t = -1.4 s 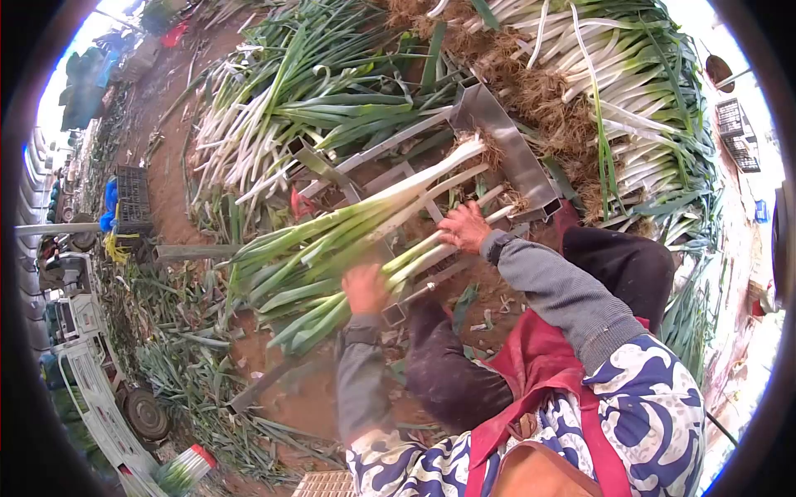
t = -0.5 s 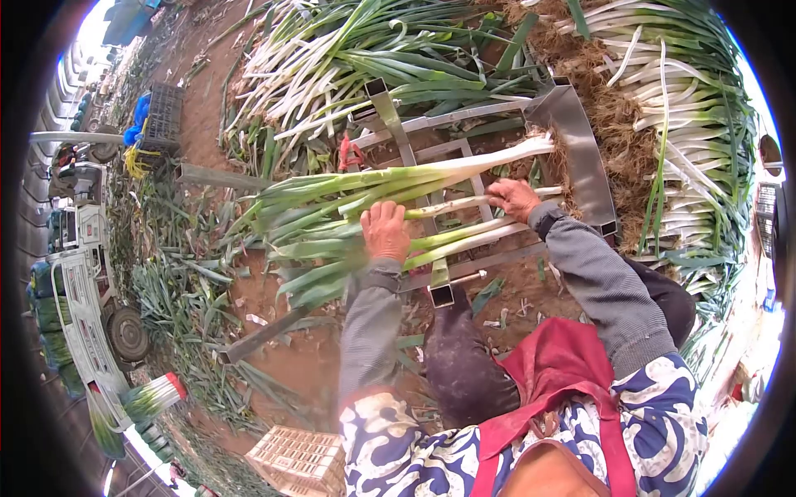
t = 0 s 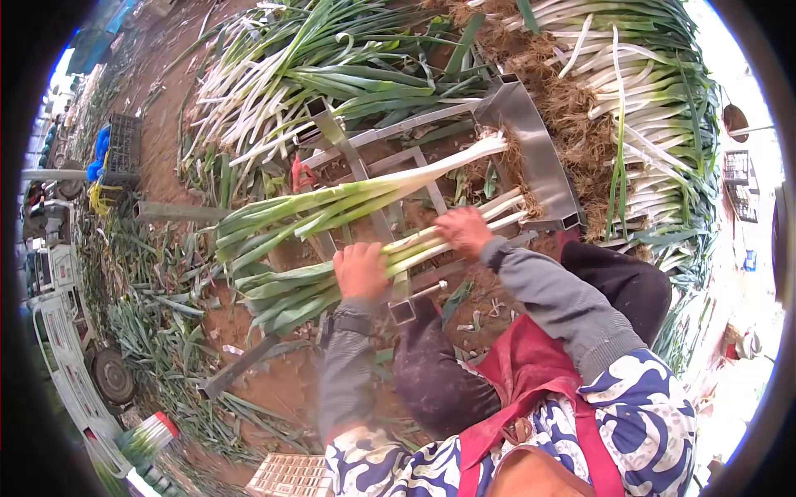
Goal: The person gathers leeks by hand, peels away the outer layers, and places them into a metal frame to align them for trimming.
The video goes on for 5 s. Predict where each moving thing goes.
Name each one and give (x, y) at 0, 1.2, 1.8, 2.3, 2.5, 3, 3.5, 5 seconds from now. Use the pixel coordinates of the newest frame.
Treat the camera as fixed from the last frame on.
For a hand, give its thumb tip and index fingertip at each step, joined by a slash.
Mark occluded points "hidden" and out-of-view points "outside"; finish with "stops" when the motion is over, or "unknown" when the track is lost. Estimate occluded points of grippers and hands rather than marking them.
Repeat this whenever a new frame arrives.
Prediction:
bundle of leafy leeks: (404, 255) (369, 267) (377, 264) (394, 254) (390, 252) (374, 255) (366, 264) (381, 250)
leek with pale green stalk: hidden (351, 205) (361, 213) (375, 210) (390, 235) (377, 240) hidden hidden
thick leafy leek: (367, 199) (367, 199) (367, 199) (367, 199) (367, 199) (367, 199) (347, 186) (392, 228)
left hand: (383, 258)/(379, 247) (385, 252)/(378, 245) (385, 253)/(379, 248) (386, 255)/(379, 246) (384, 246)/(368, 228) (379, 242)/(369, 235) (380, 243)/(369, 235) (390, 229)/(381, 219)
right hand: (436, 236)/(438, 227) (412, 186)/(399, 169) (420, 200)/(404, 191) (402, 207)/(396, 200) (416, 230)/(409, 224) (402, 188)/(398, 167) (398, 190)/(389, 167) (445, 201)/(447, 193)

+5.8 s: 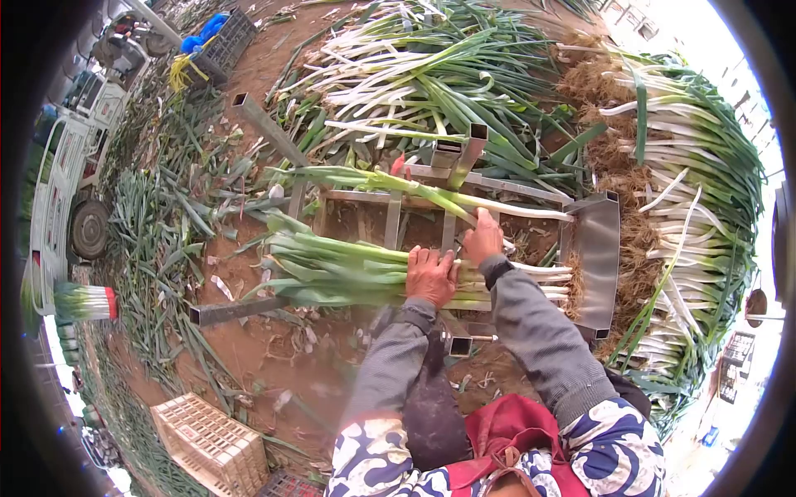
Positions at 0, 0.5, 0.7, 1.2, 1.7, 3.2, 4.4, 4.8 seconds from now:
bundle of leafy leeks: (429, 278) (423, 276) (424, 281) (447, 281) (451, 275) (468, 282) stops
long leek with narrow leaves: (404, 186) (426, 197) (432, 242) (458, 255) (459, 255) hidden hidden hidden
leek with short yellow-green top: (479, 204) (475, 207) (477, 245) (467, 238) (468, 216) stops
thin leek with wispy leaves: (672, 263) (672, 263) (672, 263) (672, 263) (672, 263) (672, 263) (719, 333) (712, 345)
left hand: (455, 267)/(451, 252) (456, 266)/(452, 254) (455, 266)/(443, 242) (456, 265)/(450, 246) (456, 264)/(452, 246) (471, 272)/(478, 257) stops
right hand: (469, 231)/(475, 215) (487, 219)/(480, 208) (487, 256)/(479, 248) (484, 244)/(478, 235) (516, 257)/(521, 258) (655, 295)/(654, 288) (683, 353)/(685, 350) (661, 338)/(662, 343)

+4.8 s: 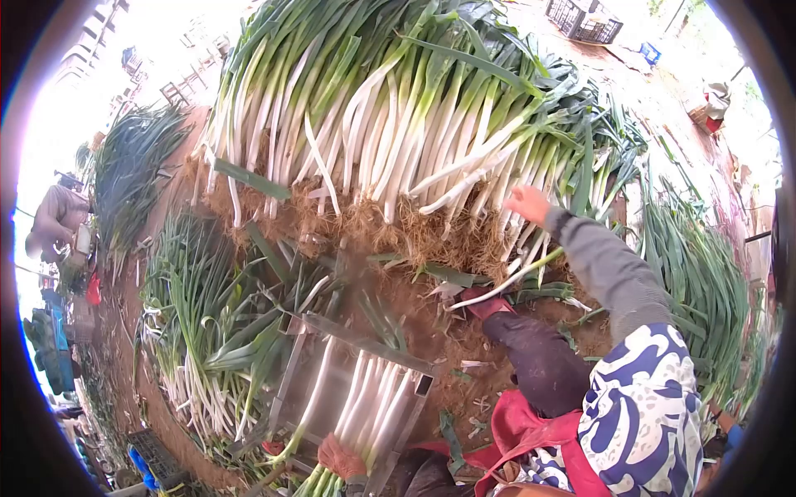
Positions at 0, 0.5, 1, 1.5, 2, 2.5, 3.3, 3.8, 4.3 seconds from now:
bundle of leafy leeks: (348, 445) (351, 445) (353, 442) (350, 446) (350, 444) (351, 446) (344, 457) (338, 464) (355, 465)
handful of thick rooted leeks: (498, 147) (527, 195) (484, 146) (473, 143) (469, 140) (478, 147) (418, 296) outside (317, 469)
right hand: (504, 204)/(513, 198) (513, 185)/(514, 192) (467, 139)/(470, 148) (463, 136)/(477, 142) (458, 130)/(456, 137) (466, 137)/(464, 136) (455, 237)/(417, 209) outside (328, 437)/(312, 440)

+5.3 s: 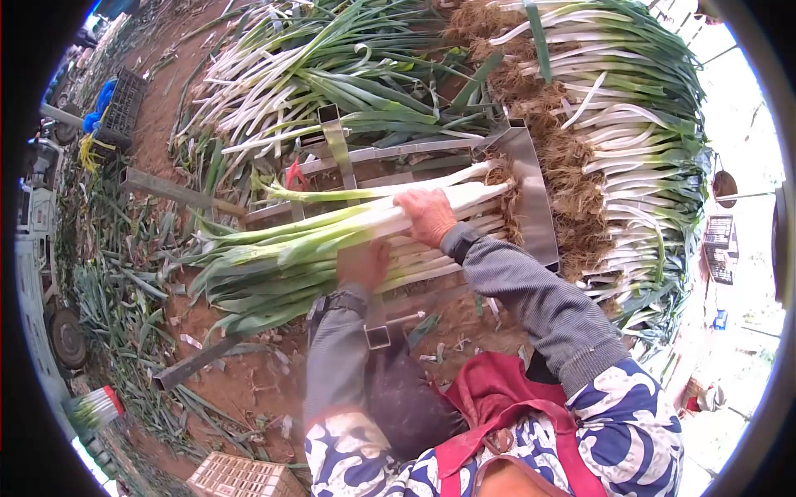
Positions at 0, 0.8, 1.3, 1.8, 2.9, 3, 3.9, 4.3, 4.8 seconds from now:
bundle of leafy leeks: (379, 267) (375, 258) (366, 255) (369, 246) stops
leek with short yellow-green top: (386, 190) (386, 190) (386, 190) (386, 190) (374, 206) (375, 206) hidden hidden hidden
handful of thick rooted leeks: (373, 224) (355, 240) (353, 243) (366, 240) (353, 239) (353, 239) (359, 226) (355, 220) (366, 228)
left hand: (388, 249)/(379, 243) (385, 249)/(381, 226) (387, 246)/(368, 218) (385, 245)/(368, 221) (372, 215)/(356, 194) (372, 214)/(358, 199) (375, 213)/(356, 200) (373, 213)/(347, 188) (373, 208)/(356, 183)
right hand: (400, 228)/(398, 204) (416, 232)/(406, 218) (434, 207)/(430, 203) (419, 208)/(418, 196) (425, 207)/(428, 196) (425, 206)/(427, 195) (392, 205)/(390, 198) (391, 190)/(386, 185) (410, 220)/(413, 210)

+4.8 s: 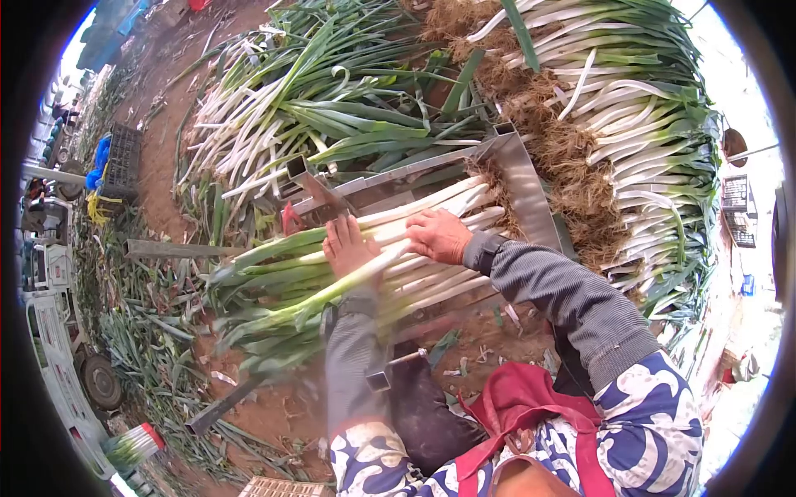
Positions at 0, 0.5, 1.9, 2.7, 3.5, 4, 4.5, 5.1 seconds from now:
small handful of rooted leeks: hidden hidden (659, 180) (651, 118) (336, 232) (324, 221) (346, 212) (341, 216)
right hand: (408, 249)/(410, 238) (445, 233)/(442, 221) (658, 170)/(655, 169) (666, 104)/(657, 87) (377, 221)/(354, 213) outside (378, 207)/(367, 187) (375, 210)/(370, 197)

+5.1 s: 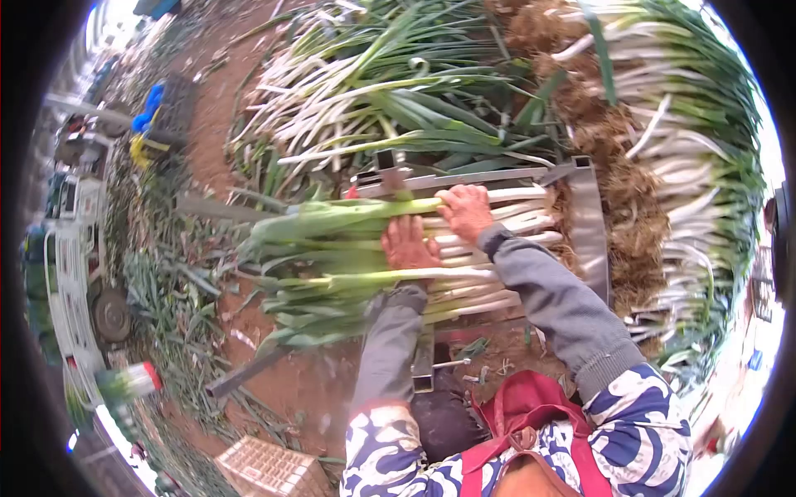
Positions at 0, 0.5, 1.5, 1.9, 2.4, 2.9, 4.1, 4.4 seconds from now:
handful of long rooted leeks: hidden hidden (707, 213) (698, 219) (700, 244) (730, 245) (404, 204) (388, 206)
left hand: (432, 241)/(416, 217) (425, 238)/(413, 219) (411, 217)/(395, 205) (417, 220)/(401, 205) (415, 219)/(402, 206) (423, 223)/(407, 205) (424, 221)/(400, 199) (425, 221)/(400, 204)
right hand: (441, 211)/(439, 197) (441, 214)/(445, 207) (679, 195)/(679, 198) (690, 213)/(701, 232) (694, 246)/(692, 241) (754, 225)/(751, 212) (449, 211)/(436, 193) (462, 201)/(447, 180)

